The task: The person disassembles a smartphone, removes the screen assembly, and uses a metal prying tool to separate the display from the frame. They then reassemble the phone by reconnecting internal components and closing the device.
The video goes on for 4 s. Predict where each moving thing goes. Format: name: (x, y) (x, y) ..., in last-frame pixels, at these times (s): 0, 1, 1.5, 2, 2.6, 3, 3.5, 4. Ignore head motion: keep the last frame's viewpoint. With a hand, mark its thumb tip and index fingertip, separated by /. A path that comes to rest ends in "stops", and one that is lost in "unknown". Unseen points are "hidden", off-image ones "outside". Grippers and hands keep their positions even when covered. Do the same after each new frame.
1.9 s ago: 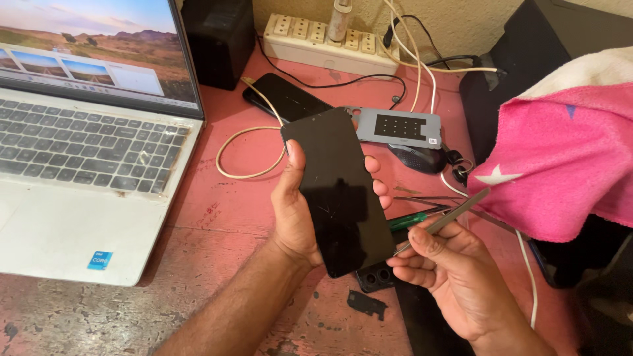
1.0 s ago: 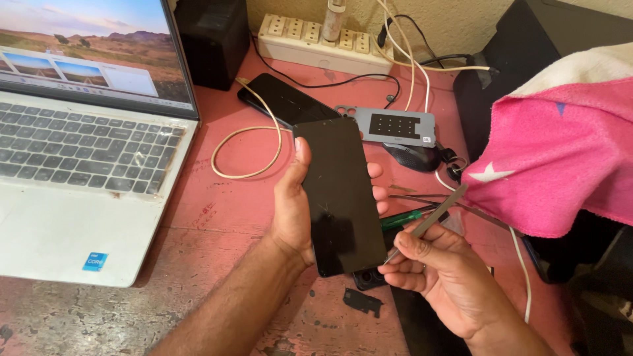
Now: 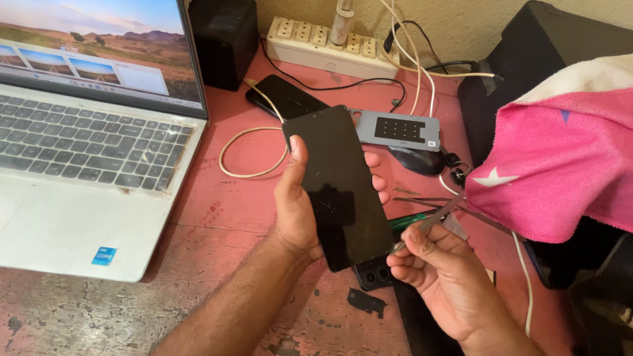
black smartphone with cracked screen: (339, 188) (333, 181) (333, 184) (324, 176) (336, 185) (329, 178) (341, 189) (340, 189)
metal tweezers: (429, 223) (456, 222) (425, 260) (415, 260) (402, 259) (429, 249) (446, 246) (441, 249)
left hand: (287, 136)/(371, 159) (278, 138)/(369, 149) (278, 141)/(348, 135) (272, 136)/(345, 137) (287, 139)/(355, 135) (273, 136)/(356, 144) (285, 137)/(367, 144) (282, 137)/(362, 138)
right hand: (419, 233)/(407, 240) (426, 244)/(418, 240) (396, 242)/(403, 235) (393, 242)/(403, 238) (396, 248)/(406, 239) (408, 242)/(408, 249) (430, 223)/(422, 226) (409, 235)/(405, 217)

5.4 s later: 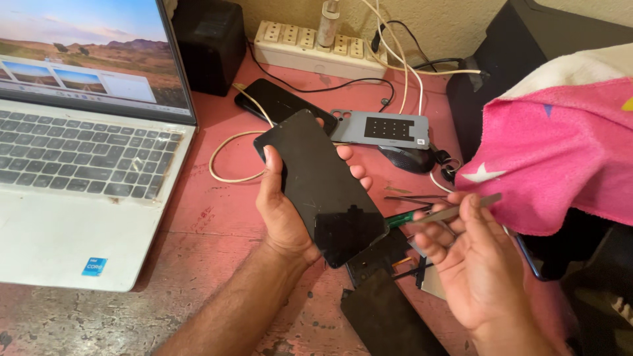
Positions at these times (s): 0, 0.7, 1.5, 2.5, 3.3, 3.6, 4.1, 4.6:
black smartphone with cracked screen: (321, 188) (322, 187) (327, 194) (328, 202) (349, 193) (360, 180) (353, 170) (347, 169)
metal tweezers: (450, 212) (472, 228) (480, 249) (477, 231) (504, 268) (517, 260) (501, 257) (483, 264)
left hand: (258, 147)/(332, 138) (263, 145)/(336, 143) (275, 152)/(326, 133) (287, 172)/(323, 149) (333, 156)/(324, 146) (366, 170)/(336, 141) (366, 182)/(328, 131) (386, 214)/(327, 149)
right hand: (473, 201)/(454, 201) (420, 229)/(453, 212) (418, 231)/(457, 227) (424, 217)/(450, 219) (439, 239)/(484, 237) (448, 234)/(490, 230) (438, 230)/(475, 226) (422, 245)/(453, 230)

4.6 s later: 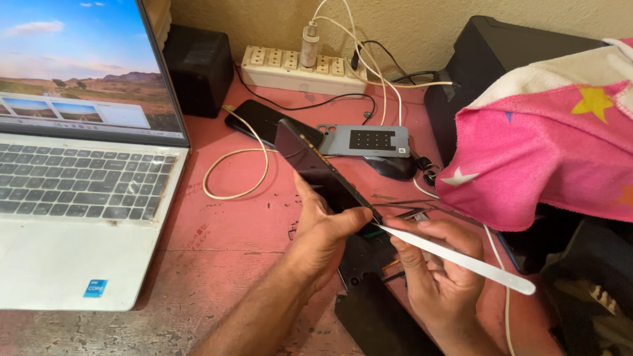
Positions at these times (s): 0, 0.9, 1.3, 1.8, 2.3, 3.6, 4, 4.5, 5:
black smartphone with cracked screen: (327, 178) (339, 170) (336, 176) (321, 179) (311, 176) (311, 176) (311, 177) (312, 179) (328, 170)
metal tweezers: (456, 258) (431, 288) (415, 287) (384, 308) (470, 193) hidden (404, 206) stops
thin black card with printed purple back: (382, 319) (382, 319) (382, 319) (382, 319) (382, 319) (440, 236) (405, 282) (357, 306) (472, 221)
left hand: (366, 218)/(309, 161) (371, 225)/(325, 161) (360, 228)/(317, 171) (353, 221)/(295, 168) (343, 217)/(286, 166) (350, 216)/(286, 174) (348, 215)/(286, 171) (351, 216)/(284, 171) (359, 212)/(296, 156)
right hand: (401, 244)/(427, 228) (391, 247)/(414, 243) (375, 251)/(389, 246) (369, 256)/(366, 251) (439, 216)/(438, 201) (394, 240)/(404, 228) (363, 267)/(375, 248) (372, 280)/(367, 258) (396, 236)/(402, 238)

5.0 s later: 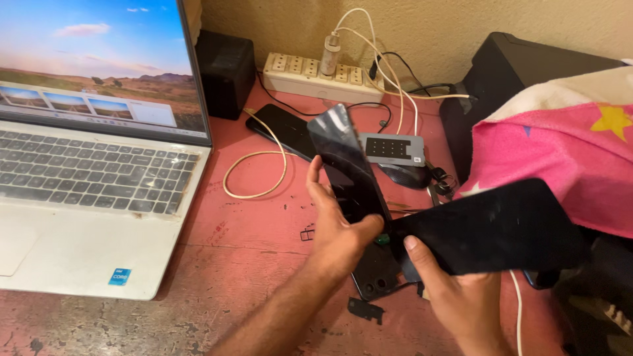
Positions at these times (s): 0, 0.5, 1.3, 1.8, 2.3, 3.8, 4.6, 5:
black smartphone with cracked screen: (348, 173) (357, 201) (364, 216) (376, 254) (385, 269) (383, 247) (395, 241) (395, 242)
thin black card with printed purple back: (490, 230) (453, 225) (469, 224) (488, 206) (514, 195) (531, 193) (464, 239) (511, 184)
left hand: (378, 216)/(317, 158) (329, 170)/(390, 175) (341, 178)/(386, 168) (349, 187)/(373, 186) (377, 199)/(397, 198) (415, 239)/(357, 178) (420, 241)/(360, 179) (421, 243)/(357, 183)
right hand: (413, 241)/(419, 243) (413, 259)/(419, 234) (397, 247)/(408, 239) (408, 230)/(424, 220) (426, 220)/(444, 209) (430, 219)/(448, 211) (436, 218)/(447, 203) (433, 214)/(440, 208)

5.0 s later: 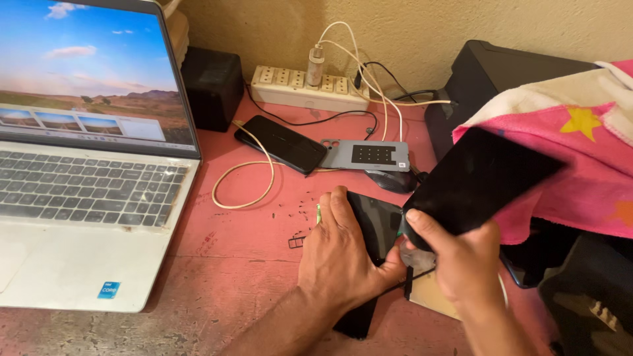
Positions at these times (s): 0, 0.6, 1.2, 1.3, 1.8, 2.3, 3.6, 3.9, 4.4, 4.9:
black smartphone with cracked screen: (375, 247) (371, 256) (341, 236) (335, 231) (332, 224) (332, 226) (342, 228) (348, 225) (362, 255) (361, 224)
thin black card with printed purple back: (480, 186) (470, 177) (456, 189) (474, 201) (471, 280) (473, 282) (465, 224) (449, 265) (422, 251) (515, 239)
left hand: (401, 247)/(337, 190) (388, 245)/(349, 195) (351, 197)/(311, 185) (346, 193)/(301, 182) (341, 190)/(287, 175) (342, 193)/(290, 178) (372, 213)/(307, 170) (376, 232)/(304, 154) (377, 281)/(334, 151) (382, 258)/(333, 155)
right hand: (412, 217)/(419, 212) (407, 227)/(416, 217) (398, 246)/(402, 241) (401, 259)/(403, 254) (396, 271)/(396, 272) (399, 276)/(399, 273) (389, 265)/(399, 257) (387, 270)/(394, 257) (402, 255)/(407, 250) (434, 262)/(441, 254)

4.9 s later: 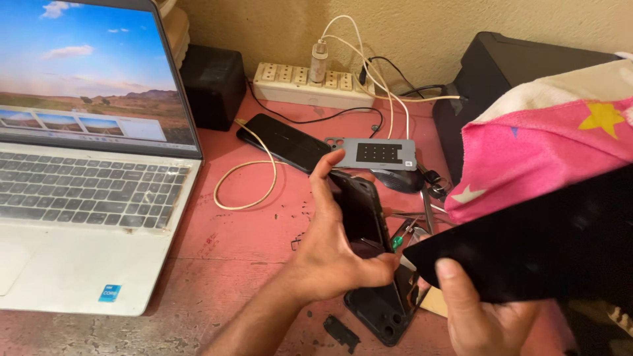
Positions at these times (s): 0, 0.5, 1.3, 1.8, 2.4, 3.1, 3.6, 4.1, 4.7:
black smartphone with cracked screen: (366, 225) (362, 223) (371, 230) (370, 230) (373, 231) (380, 238) (380, 232) (367, 225) (376, 236)
thin black card with printed purple back: (529, 242) (461, 271) (449, 284) (431, 312) (436, 314) (525, 263) (515, 184) (443, 286) (511, 177)
left hand: (388, 262)/(336, 154) (395, 252)/(337, 163) (416, 262)/(351, 183) (426, 270)/(353, 202) (409, 254)/(347, 198) (394, 254)/(366, 182) (377, 261)/(388, 182) (381, 264)/(395, 188) (397, 270)/(389, 181)
right hand: (443, 265)/(450, 257) (403, 250)/(407, 248) (408, 261)/(422, 253) (407, 257)/(424, 256) (417, 291)/(418, 247) (407, 258)/(423, 236) (413, 241)/(431, 224) (409, 230)/(426, 212) (425, 229)/(435, 219)

